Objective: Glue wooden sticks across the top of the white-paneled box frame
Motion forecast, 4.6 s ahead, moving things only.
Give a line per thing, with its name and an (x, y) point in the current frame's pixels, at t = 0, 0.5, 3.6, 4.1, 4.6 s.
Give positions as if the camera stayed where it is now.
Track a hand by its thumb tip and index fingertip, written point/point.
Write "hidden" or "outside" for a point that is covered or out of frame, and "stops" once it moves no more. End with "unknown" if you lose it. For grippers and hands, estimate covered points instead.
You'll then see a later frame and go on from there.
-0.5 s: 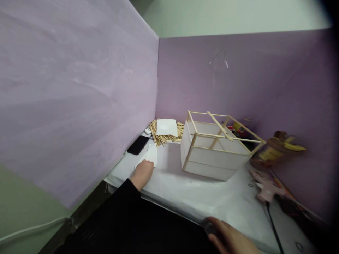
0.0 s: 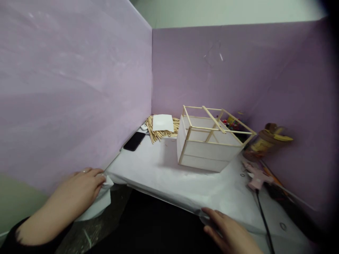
white tissue sheet: hidden hidden (116, 184) (121, 192) (127, 202)
right hand: (207, 227)/(200, 211) (198, 218)/(189, 202) (180, 192)/(177, 195) (179, 193)/(176, 196) (178, 192)/(175, 193)

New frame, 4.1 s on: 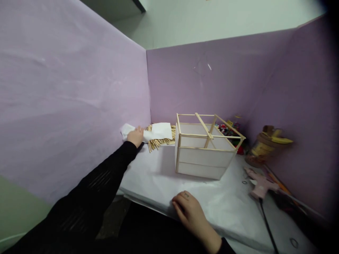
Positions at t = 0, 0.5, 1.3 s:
white tissue sheet: (115, 202) (119, 211) (151, 185)
right hand: (175, 203)/(172, 207) (174, 202)/(171, 203) (156, 174)/(159, 177)

